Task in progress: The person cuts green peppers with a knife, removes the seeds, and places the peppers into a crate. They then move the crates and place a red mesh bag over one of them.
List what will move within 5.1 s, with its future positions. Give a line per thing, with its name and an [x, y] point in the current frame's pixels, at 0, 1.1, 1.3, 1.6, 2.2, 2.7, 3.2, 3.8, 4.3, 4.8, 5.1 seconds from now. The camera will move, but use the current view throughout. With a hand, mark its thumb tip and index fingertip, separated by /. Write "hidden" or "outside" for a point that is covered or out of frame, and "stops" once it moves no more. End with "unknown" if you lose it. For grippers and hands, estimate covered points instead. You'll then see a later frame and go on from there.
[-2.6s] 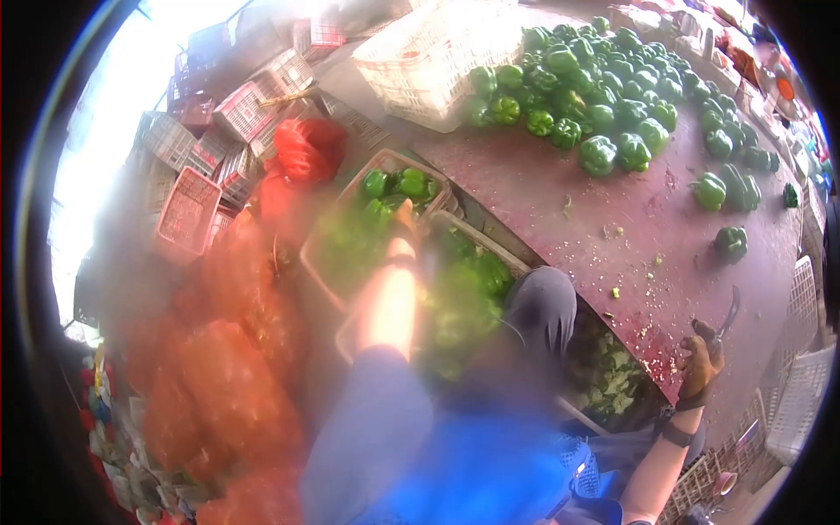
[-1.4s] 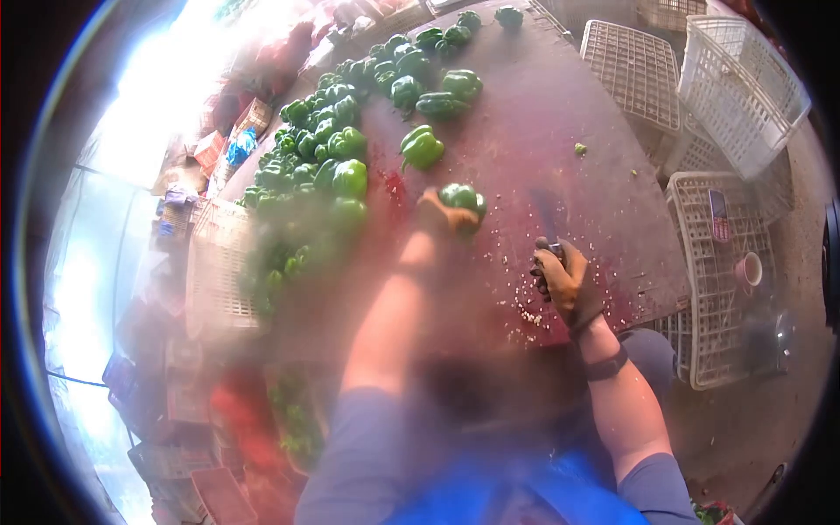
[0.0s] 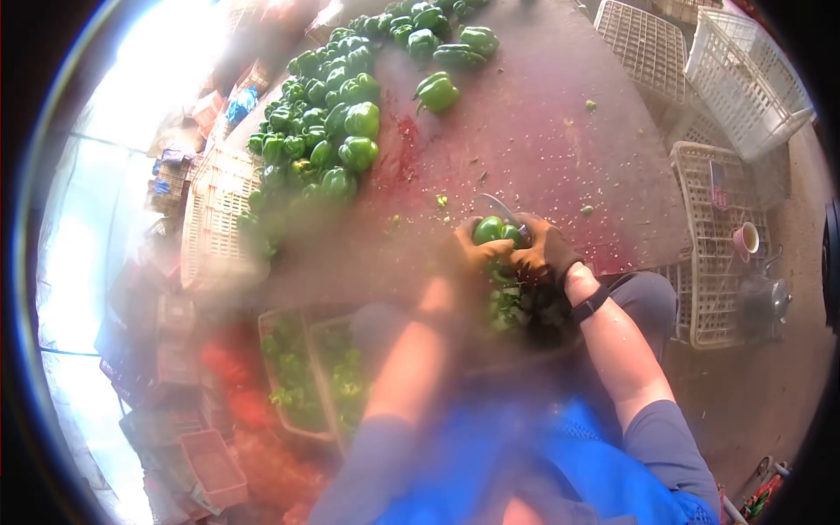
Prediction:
curved knife: [505, 214] [506, 199] [509, 200] [506, 200] [480, 202] [482, 203] [484, 205] [492, 218] [500, 230] [500, 235] [503, 207]
green bell pepper: [496, 234] [493, 229] [491, 233] [485, 239] [464, 234] [456, 238] [455, 254] [433, 272] [266, 402] hidden hidden
left hand: [509, 242]/[490, 220] [497, 227]/[480, 209] [489, 223]/[474, 210] [460, 224]/[458, 207] [463, 274]/[464, 237] [451, 242]/[437, 253] [446, 267]/[425, 238] [449, 243]/[441, 240] [289, 384]/[277, 376] [357, 444]/[347, 449] [332, 428]/[328, 431]
right hand: [505, 255]/[508, 224] [501, 247]/[507, 223] [503, 250]/[509, 224] [500, 248]/[508, 223] [478, 247]/[488, 207] [475, 249]/[481, 210] [477, 250]/[484, 210] [486, 258]/[475, 230] [500, 242]/[492, 222] [495, 248]/[489, 229] [497, 248]/[492, 232]

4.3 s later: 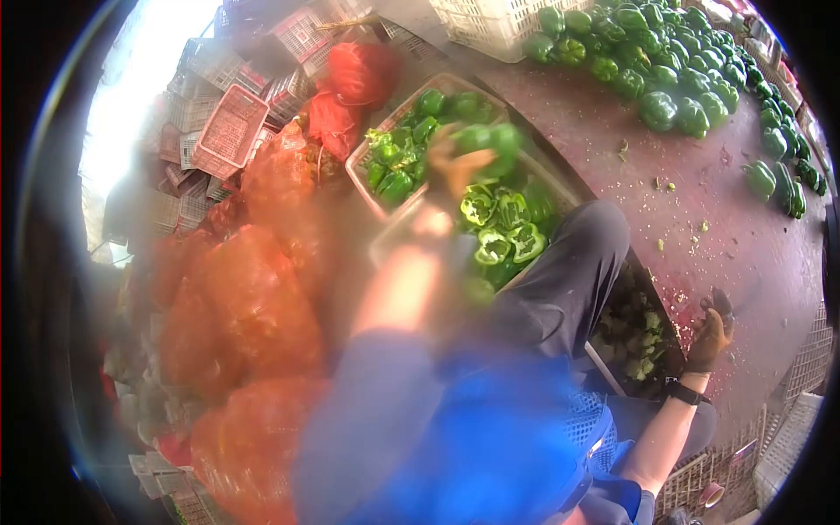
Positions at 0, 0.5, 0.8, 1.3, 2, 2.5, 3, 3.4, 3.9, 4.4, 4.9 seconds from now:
curved knife: [721, 303] [715, 304] [734, 297] [729, 285] [735, 293] [727, 286] [721, 293] [727, 310] [745, 317] [748, 319] [742, 300]
green bell pepper: [656, 110] [656, 110] [656, 110] [658, 108] [691, 252] [701, 260] [712, 277] [709, 264] [715, 299] [716, 299] [707, 283]
left hand: [489, 158]/[478, 136] [403, 253]/[385, 245] [411, 220]/[400, 217] [665, 119]/[646, 81] [687, 246]/[721, 241] [708, 277]/[715, 242] [723, 301]/[728, 259] [727, 278]/[727, 255] [731, 305]/[735, 289] [718, 298]/[733, 277] [699, 299]/[708, 280]
right hand: [714, 308]/[722, 292] [706, 305]/[712, 290] [707, 306]/[712, 295] [709, 297]/[711, 288] [718, 299]/[717, 294] [717, 302]/[720, 294] [712, 313]/[722, 299] [710, 320]/[713, 312] [724, 322]/[729, 307] [730, 317]/[726, 314] [717, 302]/[726, 300]

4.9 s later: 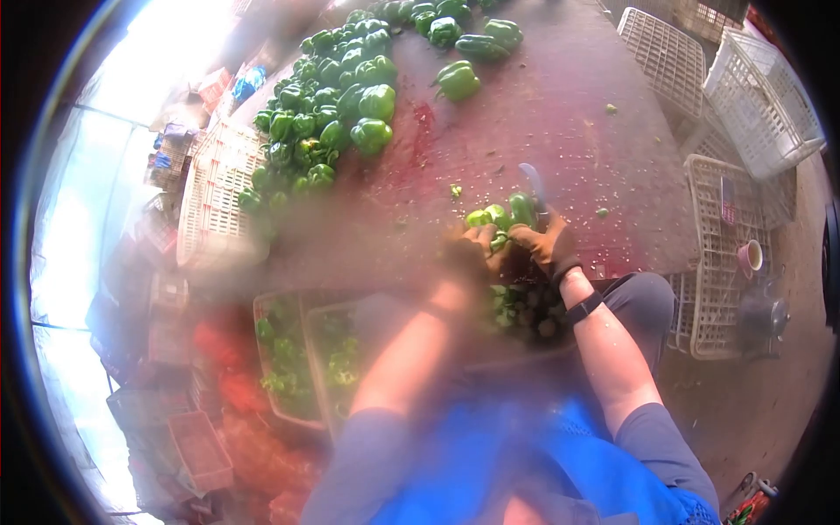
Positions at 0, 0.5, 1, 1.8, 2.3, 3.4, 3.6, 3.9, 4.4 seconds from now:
curved knife: [535, 186] [532, 190] [506, 210] [513, 204] [515, 209] [519, 198] [526, 199] [523, 188] [514, 194]
green bell pepper: [504, 218] [502, 228] [480, 240] [277, 356] hidden hidden hidden hidden hidden
green bell pepper: [370, 135] [370, 135] [370, 135] [370, 135] [370, 135] [455, 190] [493, 206] [501, 197] [499, 197]
left hand: [504, 245]/[492, 224] [491, 262]/[495, 246] [485, 251]/[489, 228] [261, 353]/[265, 344] [290, 315]/[288, 312] [454, 173]/[461, 182] [491, 189]/[488, 194] [505, 219]/[480, 176] [512, 215]/[481, 179]
right hand: [513, 229]/[529, 204] [512, 229]/[523, 204] [505, 262]/[498, 231] [506, 241]/[503, 225] [508, 243]/[506, 227] [512, 226]/[514, 213] [521, 224]/[522, 209] [521, 218]/[523, 196] [515, 222]/[518, 198]

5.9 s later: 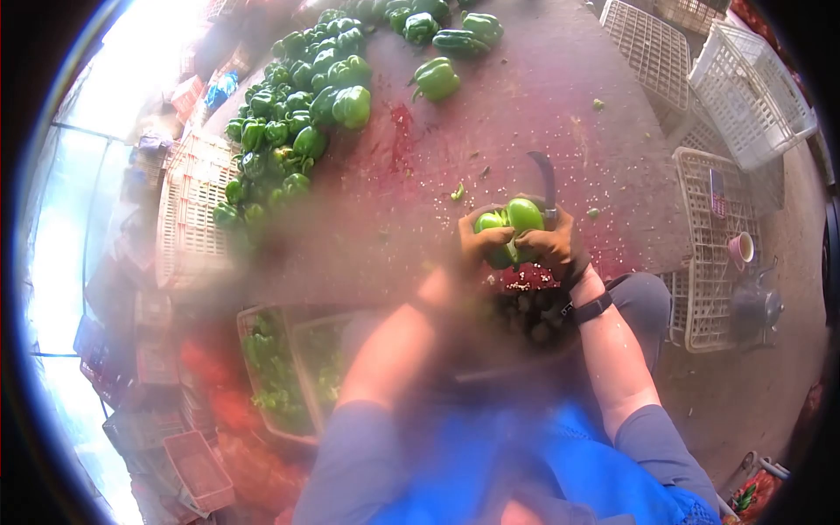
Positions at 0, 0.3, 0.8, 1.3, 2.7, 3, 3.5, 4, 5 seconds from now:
curved knife: [546, 181] [556, 180] [557, 184] [543, 187] [506, 225] [462, 291] [461, 280] [458, 288] [513, 218]
green bell pepper: [509, 228] [513, 226] [517, 220] [512, 226] [383, 173] [216, 270] [297, 428] hidden hidden
left hand: [506, 229]/[513, 212] [500, 226]/[510, 206] [524, 258]/[516, 223] [510, 262]/[504, 246] [374, 176]/[360, 145] [213, 265]/[204, 242] [284, 424]/[285, 415] [294, 386]/[287, 386] [371, 108]/[334, 92]
right hand: [523, 235]/[521, 201] [534, 229]/[531, 206] [528, 225]/[531, 203] [522, 239]/[518, 212] [500, 265]/[488, 234] [480, 324]/[464, 306] [477, 317]/[462, 295] [468, 323]/[456, 300] [505, 250]/[508, 232]

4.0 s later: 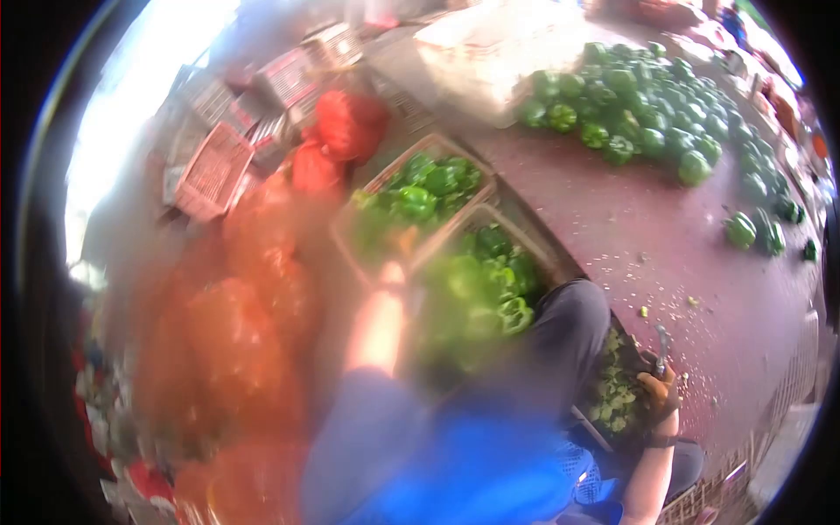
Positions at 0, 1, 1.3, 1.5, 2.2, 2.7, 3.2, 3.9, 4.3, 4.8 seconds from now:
curved knife: [661, 352] [702, 354] [706, 352] [715, 355] [710, 340] [713, 352] [707, 357] [715, 366] stops
green bell pepper: [693, 167] [698, 169] [702, 201] [696, 280] [694, 327] [698, 341] [710, 356] [698, 353] [701, 358] [694, 356]
left hand: [410, 231]/[401, 223] [700, 187]/[696, 147] [695, 214]/[706, 189] [682, 272]/[711, 271] [695, 334]/[707, 304] [703, 353]/[706, 316] [706, 376]/[721, 335] [707, 353]/[711, 329] [699, 371]/[708, 344] [691, 355]/[705, 333]
right hand: [644, 376]/[645, 354] [689, 364]/[691, 356] [693, 363]/[695, 355] [699, 365]/[703, 354] [699, 352]/[697, 342] [699, 369]/[710, 357] [694, 384]/[714, 368] [697, 383]/[709, 369] [699, 381]/[715, 356] [695, 379]/[709, 361]

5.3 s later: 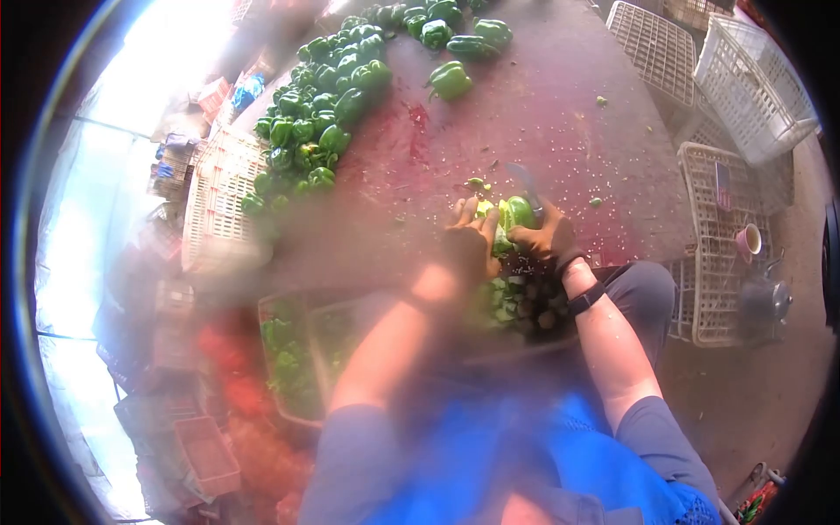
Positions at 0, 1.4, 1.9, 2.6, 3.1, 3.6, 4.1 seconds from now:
curved knife: [526, 186] [514, 180] [514, 180] [526, 186] [542, 192] [530, 216] [531, 213]
green bell pepper: [507, 219] [499, 216] [499, 216] [481, 228] [265, 323] hidden hidden
left hand: [493, 245]/[497, 216] [502, 244]/[486, 231] [499, 239]/[495, 229] [499, 233]/[468, 215] [265, 324]/[256, 316] [352, 373]/[322, 372] [362, 368]/[331, 360]
right hand: [513, 231]/[524, 197] [506, 222]/[517, 205] [508, 224]/[517, 203] [514, 234]/[509, 214] [526, 222]/[516, 208] [516, 232]/[513, 218] [522, 235]/[519, 220]

